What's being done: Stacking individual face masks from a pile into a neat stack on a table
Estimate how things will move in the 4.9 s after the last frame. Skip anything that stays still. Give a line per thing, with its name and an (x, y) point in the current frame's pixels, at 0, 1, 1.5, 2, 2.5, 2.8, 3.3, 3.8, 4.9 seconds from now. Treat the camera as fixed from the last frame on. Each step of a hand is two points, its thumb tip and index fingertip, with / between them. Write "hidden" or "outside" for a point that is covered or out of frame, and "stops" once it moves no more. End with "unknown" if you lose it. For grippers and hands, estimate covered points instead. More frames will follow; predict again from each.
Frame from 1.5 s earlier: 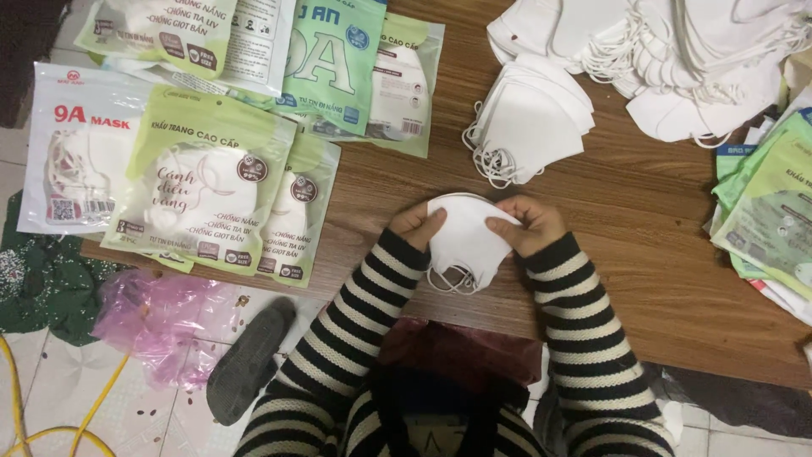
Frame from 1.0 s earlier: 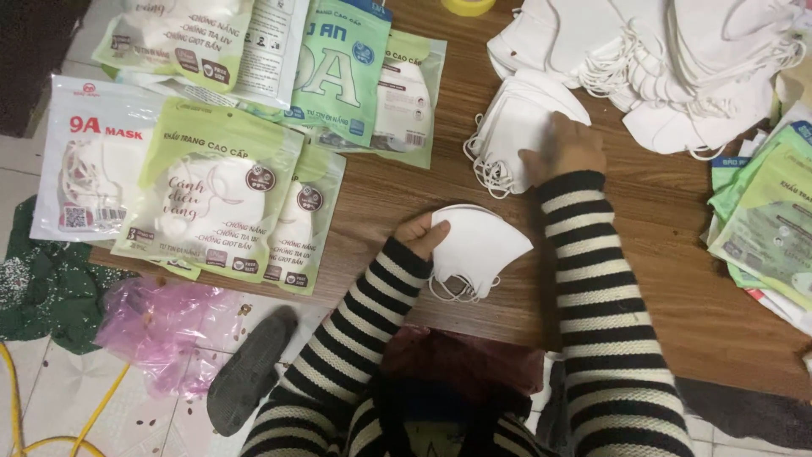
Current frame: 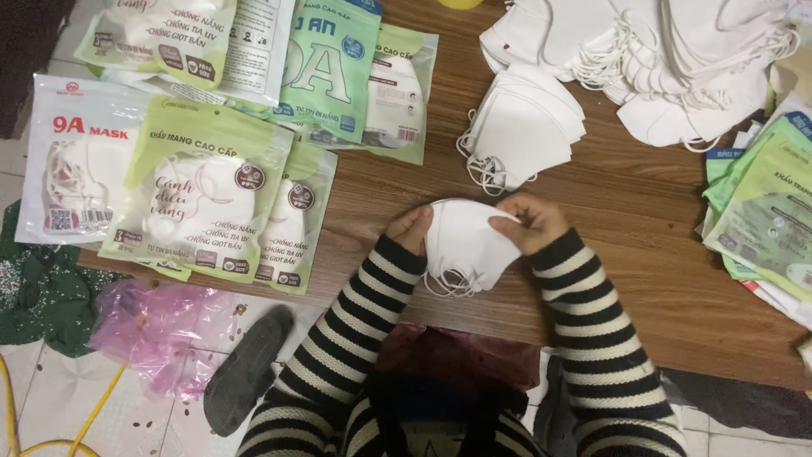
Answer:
white face mask: (518, 133) (505, 138) (476, 246) hidden hidden hidden hidden hidden hidden
white face mask: hidden hidden (517, 135) (517, 135) (517, 135) (512, 139) (514, 137) (511, 139) (501, 150)
left hand: (431, 205)/(443, 204) (451, 217)/(455, 213) (442, 212)/(450, 204) (448, 224)/(450, 208) stops
right hand: (489, 219)/(493, 211) (526, 152)/(533, 144) (487, 244)/(495, 208) (467, 248)/(484, 206) (522, 160)/(554, 120) (522, 159)/(550, 125) (530, 153)/(554, 142) (538, 142)/(553, 141) (533, 148)/(547, 139)

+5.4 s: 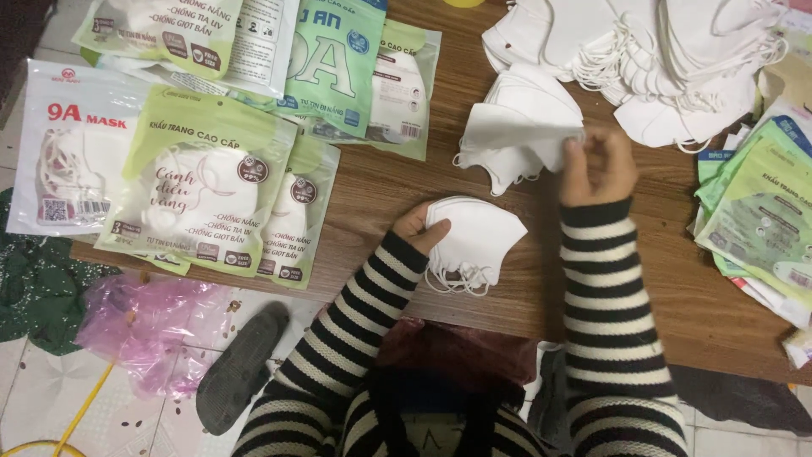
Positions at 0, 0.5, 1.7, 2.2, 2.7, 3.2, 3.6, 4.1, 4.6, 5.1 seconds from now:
white face mask: (520, 132) (478, 243) hidden hidden hidden hidden hidden hidden hidden hidden
white face mask: hidden (503, 145) (496, 143) (489, 211) hidden hidden hidden hidden hidden hidden
white face mask: hidden hidden hidden (522, 120) (522, 120) (522, 120) (519, 128) (484, 218) (471, 241) hidden
left hand: (450, 216)/(450, 200) (435, 203)/(446, 195) (449, 214)/(459, 213) (448, 203)/(460, 212) (449, 214)/(454, 216) (443, 212)/(453, 218) (442, 213)/(451, 216) (434, 207)/(448, 215) (444, 215)/(447, 229) (449, 210)/(454, 218)
right hand: (568, 135)/(574, 134) (501, 224)/(497, 225) (506, 158)/(535, 118) (520, 180)/(530, 173) (497, 163)/(514, 155) (525, 139)/(567, 92) (550, 118)/(557, 115) (511, 199)/(517, 183) (486, 211)/(489, 202) (535, 145)/(574, 111)

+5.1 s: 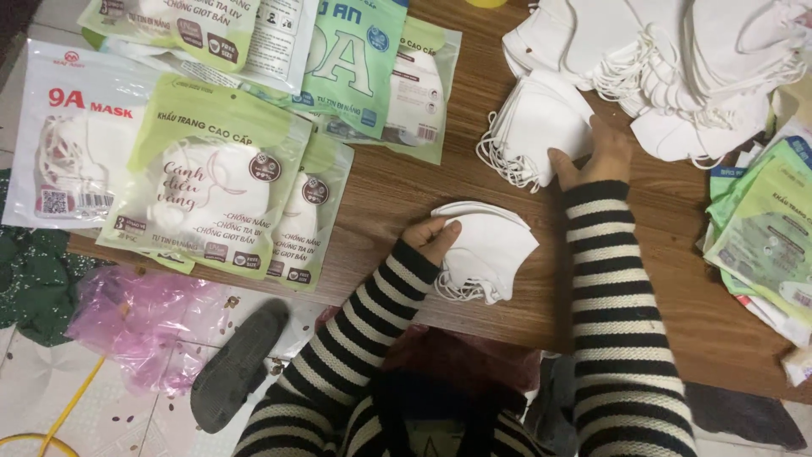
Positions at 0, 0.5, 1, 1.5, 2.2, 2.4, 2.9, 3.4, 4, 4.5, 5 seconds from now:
stack of white face masks: (485, 246) (485, 246) (480, 243) (486, 243) (486, 247) (486, 246) (476, 250) (486, 249) (488, 252) (482, 257) (519, 255)
white face mask: (548, 129) (552, 143) (490, 241) hidden hidden hidden hidden hidden hidden hidden hidden
white face mask: hidden hidden (541, 130) (541, 130) (537, 131) (547, 142) (481, 254) hidden hidden hidden hidden
white face mask: hidden hidden hidden hidden hidden hidden (535, 128) (535, 128) (533, 130) (496, 248) hidden
left hand: (467, 218)/(470, 225) (458, 220)/(461, 219) (453, 210)/(461, 217) (466, 216)/(467, 224) (468, 218)/(471, 224) (463, 219)/(463, 220) (462, 224)/(456, 215) (463, 229)/(466, 216) (462, 236)/(472, 223) (458, 214)/(469, 223) (518, 234)/(516, 231)
right hand: (552, 154)/(594, 121) (590, 141)/(595, 141) (518, 221)/(523, 217) (550, 148)/(583, 126) (569, 135)/(580, 126) (585, 136)/(594, 134) (501, 234)/(507, 225) (550, 182)/(562, 176) (555, 146)/(574, 132) (533, 236)/(538, 230) (529, 248)/(540, 236)

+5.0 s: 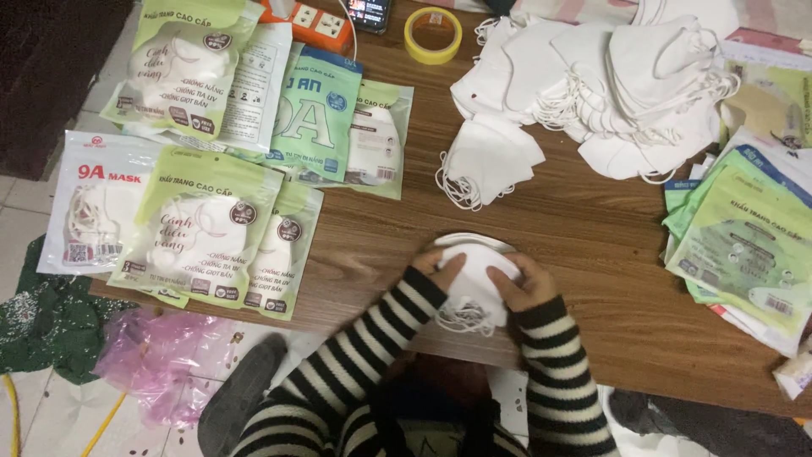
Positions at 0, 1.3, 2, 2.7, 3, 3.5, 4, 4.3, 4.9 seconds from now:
stack of white face masks: (475, 277) (540, 221) stops
small stack of white face masks: hidden (464, 268) (462, 272) (463, 271) (463, 270) (461, 273) (462, 274) (457, 276) (466, 287)
white face mask: hidden hidden hidden hidden hidden (547, 209) (543, 223) (482, 292) hidden
left hand: (469, 256)/(469, 254) (436, 248)/(447, 245) (437, 248)/(450, 243) (439, 247)/(451, 243) (439, 247)/(452, 245) (440, 248)/(453, 245) (441, 252)/(451, 250) (440, 252)/(450, 248) (443, 261)/(450, 257)
right hand: (484, 270)/(493, 258) (568, 200)/(591, 179) (552, 203)/(578, 180) (559, 197)/(569, 187) (562, 202)/(574, 195) (551, 211)/(565, 193) (560, 200)/(571, 200) (481, 263)/(487, 253) (484, 238)/(489, 236)

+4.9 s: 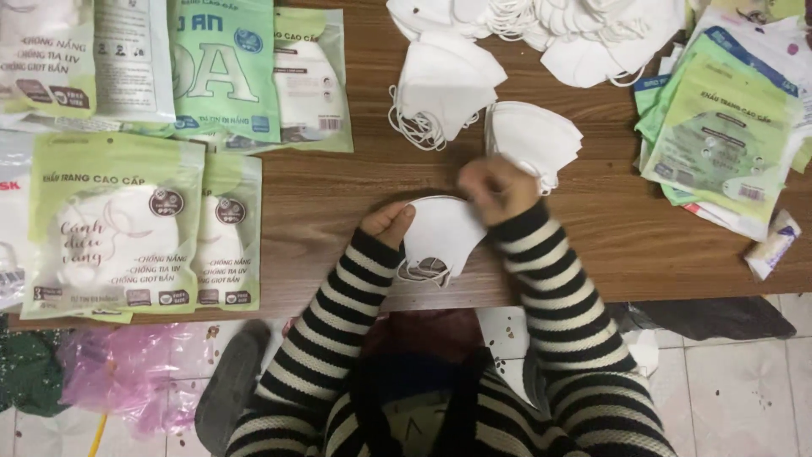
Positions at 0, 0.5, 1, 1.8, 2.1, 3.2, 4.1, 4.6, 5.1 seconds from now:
small stack of white face masks: (443, 234) (444, 235) (443, 231) (433, 232) (430, 231) (442, 232) (425, 231) (434, 231) (434, 232)
white face mask: (533, 142) (518, 138) (517, 146) (436, 230) hidden hidden hidden hidden hidden
white face mask: hidden hidden hidden hidden (524, 148) (522, 143) (479, 227) (447, 227) (442, 228)
left hand: (413, 212)/(421, 205) (413, 208)/(423, 207) (412, 203)/(424, 201) (408, 203)/(418, 193) (400, 200)/(417, 198) (416, 209)/(425, 196) (408, 197)/(418, 187) (404, 200)/(417, 193) (403, 198)/(420, 202)
right hand: (454, 177)/(459, 174) (536, 148)/(541, 120) (528, 150)/(535, 132) (437, 222)/(444, 215) (430, 220)/(442, 210) (520, 152)/(541, 128) (491, 206)/(500, 190) (453, 210)/(463, 191) (449, 207)/(456, 195)

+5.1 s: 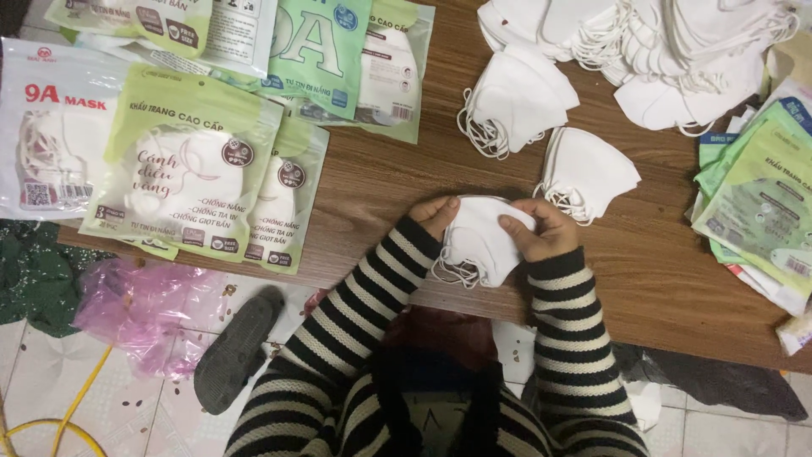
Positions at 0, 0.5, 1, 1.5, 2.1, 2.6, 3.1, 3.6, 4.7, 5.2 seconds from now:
white face mask: (490, 236) (513, 236) hidden hidden hidden hidden hidden hidden hidden hidden
white face mask: hidden hidden (593, 173) (585, 172) (581, 183) (498, 240) (488, 241) hidden hidden hidden
white face mask: hidden hidden hidden hidden hidden hidden (580, 176) (580, 176) (591, 181) (496, 242)
left hand: (462, 198)/(477, 206) (457, 186)/(469, 186) (469, 208)/(480, 206) (473, 209)/(482, 205) (471, 210)/(478, 203) (465, 204)/(475, 198) (456, 198)/(470, 196) (473, 211)/(481, 197) (467, 212)/(480, 203) (462, 201)/(475, 197)
right hand: (501, 217)/(511, 207) (538, 218)/(543, 210) (500, 206)/(507, 200) (582, 182)/(616, 152) (606, 182)/(624, 180) (516, 229)/(524, 225) (498, 228)/(509, 228) (586, 173)/(606, 170) (631, 173)/(637, 176) (519, 223)/(526, 216)

